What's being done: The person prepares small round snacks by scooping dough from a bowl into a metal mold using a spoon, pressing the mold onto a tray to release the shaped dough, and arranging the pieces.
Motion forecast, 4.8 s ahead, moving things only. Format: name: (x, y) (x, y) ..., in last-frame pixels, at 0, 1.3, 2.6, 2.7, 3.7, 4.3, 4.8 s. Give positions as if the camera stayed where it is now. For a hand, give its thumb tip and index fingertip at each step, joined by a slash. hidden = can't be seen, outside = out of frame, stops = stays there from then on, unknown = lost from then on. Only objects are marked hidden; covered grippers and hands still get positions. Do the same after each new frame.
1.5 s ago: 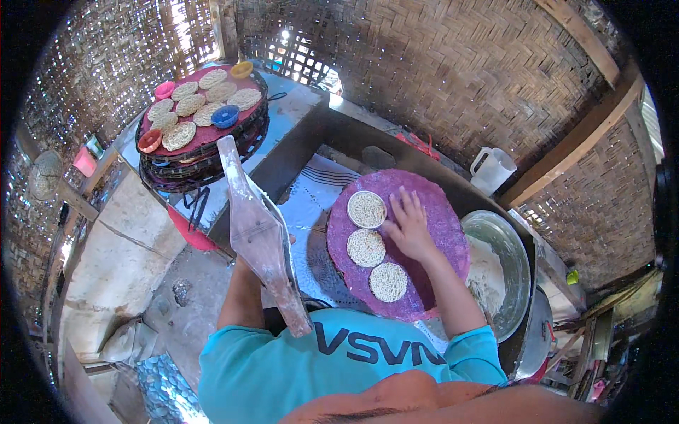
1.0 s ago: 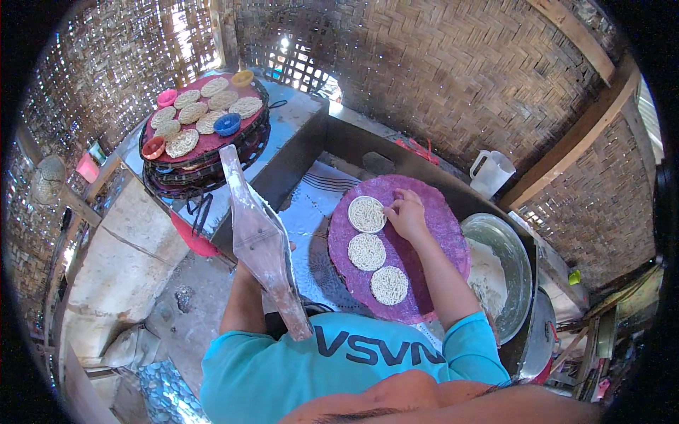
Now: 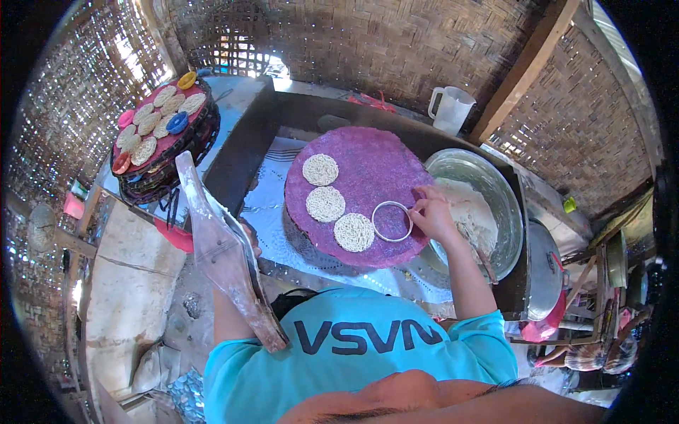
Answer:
white plastic ring: (392, 222) hidden (393, 251) stops
metal dough mold with handles: (236, 248) (360, 220) (419, 228) (416, 230) (335, 293) (317, 318) (400, 247)
wooden plunger with white piston: (224, 251) (379, 215) (491, 196) (486, 193) (388, 232) (395, 270) (377, 295)
wooden-handled dough spoon: (476, 252) (476, 252) (476, 252) (472, 260) (454, 233) (469, 239) (460, 225)
left hand: (224, 232)/(237, 226) (367, 239)/(354, 230) (437, 211)/(435, 186) (433, 215)/(429, 188) (348, 284)/(328, 255) (341, 300)/(319, 271) (412, 246)/(402, 215)
right hand: (412, 214)/(416, 214) (420, 260)/(394, 267) (473, 232)/(485, 209) (468, 237)/(478, 217) (460, 229)/(458, 228) (485, 246)/(480, 242) (498, 240)/(482, 243)

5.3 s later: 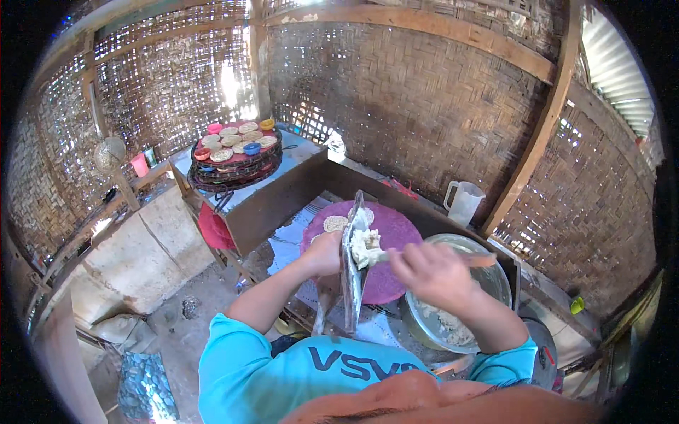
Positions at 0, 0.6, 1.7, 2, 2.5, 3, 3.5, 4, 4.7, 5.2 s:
metal dough mold with handles: (353, 258) (364, 259) (341, 245) (343, 241) (360, 242) (366, 221) (387, 229) (397, 232) (372, 220) (224, 215)
wooden plunger with white piston: (327, 295) (331, 293) (319, 288) (319, 288) (330, 286) (378, 264) (395, 271) (403, 270) (389, 261) (307, 214)
wooden-handled dough spoon: (424, 258) (431, 256) (423, 228) (423, 232) (446, 226) (431, 230) (441, 257) (450, 249) (452, 269) (436, 300)
left hand: (359, 258)/(355, 241) (364, 258)/(361, 244) (347, 246)/(345, 230) (350, 241)/(352, 227) (363, 241)/(365, 227) (376, 222)/(383, 204) (400, 239)/(403, 214) (403, 236)/(409, 214) (384, 213)/(386, 196) (249, 187)/(249, 182)
right hand: (413, 266)/(404, 255) (413, 261)/(403, 249) (412, 240)/(412, 228) (405, 241)/(399, 233) (443, 233)/(440, 224) (438, 254)/(443, 247) (448, 273)/(457, 262) (451, 266)/(460, 259) (464, 277)/(469, 270) (374, 280)/(380, 277)

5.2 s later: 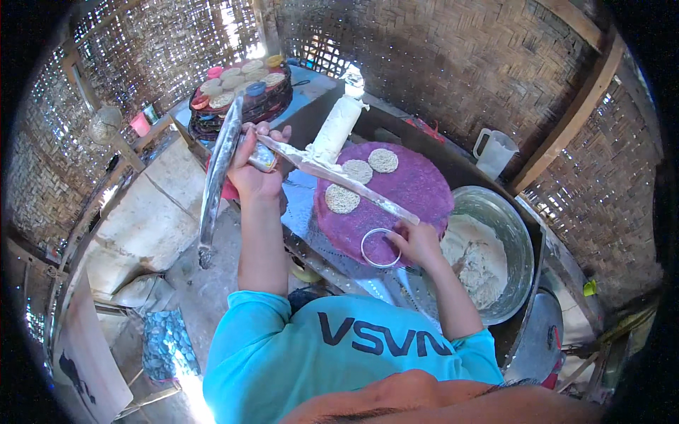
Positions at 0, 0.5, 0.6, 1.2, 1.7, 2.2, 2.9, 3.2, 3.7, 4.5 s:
white plastic ring: (381, 247) (369, 225) stops
metal dough mold with handles: (221, 173) (201, 186) (205, 183) (289, 158) (348, 187) (328, 220) (392, 211) (385, 212) (367, 203) (368, 209)
wooden plunger with white piston: (321, 164) (288, 177) (291, 174) (364, 204) (411, 179) (354, 188) (428, 187) (412, 193) (386, 188) (386, 201)
left hand: (248, 136)/(249, 130) (220, 160)/(220, 151) (223, 160)/(225, 150) (309, 152)/(321, 125) (360, 220)/(365, 185) (338, 245)/(355, 217) (367, 150)/(394, 106) (343, 130)/(369, 136) (319, 125)/(340, 138) (326, 133)/(343, 151)
right hand: (397, 235)/(404, 231) (385, 214)/(390, 213) (384, 214)/(390, 213) (415, 197)/(355, 209) (396, 217)/(422, 154) (353, 249)/(352, 200) (469, 216)/(418, 241) (447, 212)/(419, 243) (413, 212)/(401, 228) (409, 233)/(409, 236)

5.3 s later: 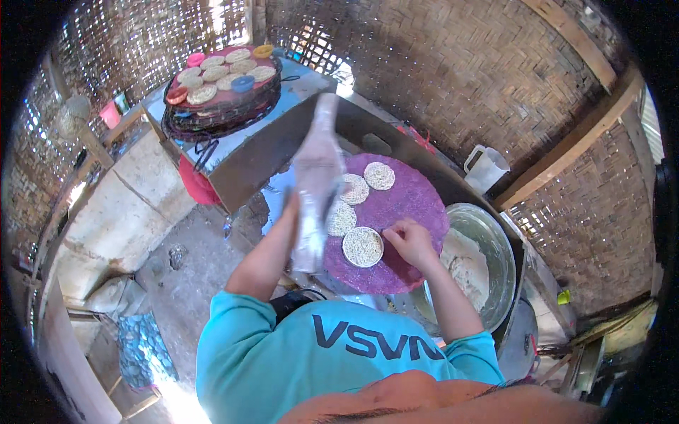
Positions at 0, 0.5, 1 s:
white plastic ring: (363, 247) (367, 241) (379, 215)
metal dough mold with handles: (327, 193) (259, 196) (274, 189)
wooden plunger with white piston: (315, 177) (238, 184) (255, 180)
left hand: (329, 168)/(331, 164) (278, 182)/(270, 179) (294, 185)/(284, 183)
right hand: (389, 232)/(390, 229) (388, 234)/(392, 234) (398, 213)/(402, 212)

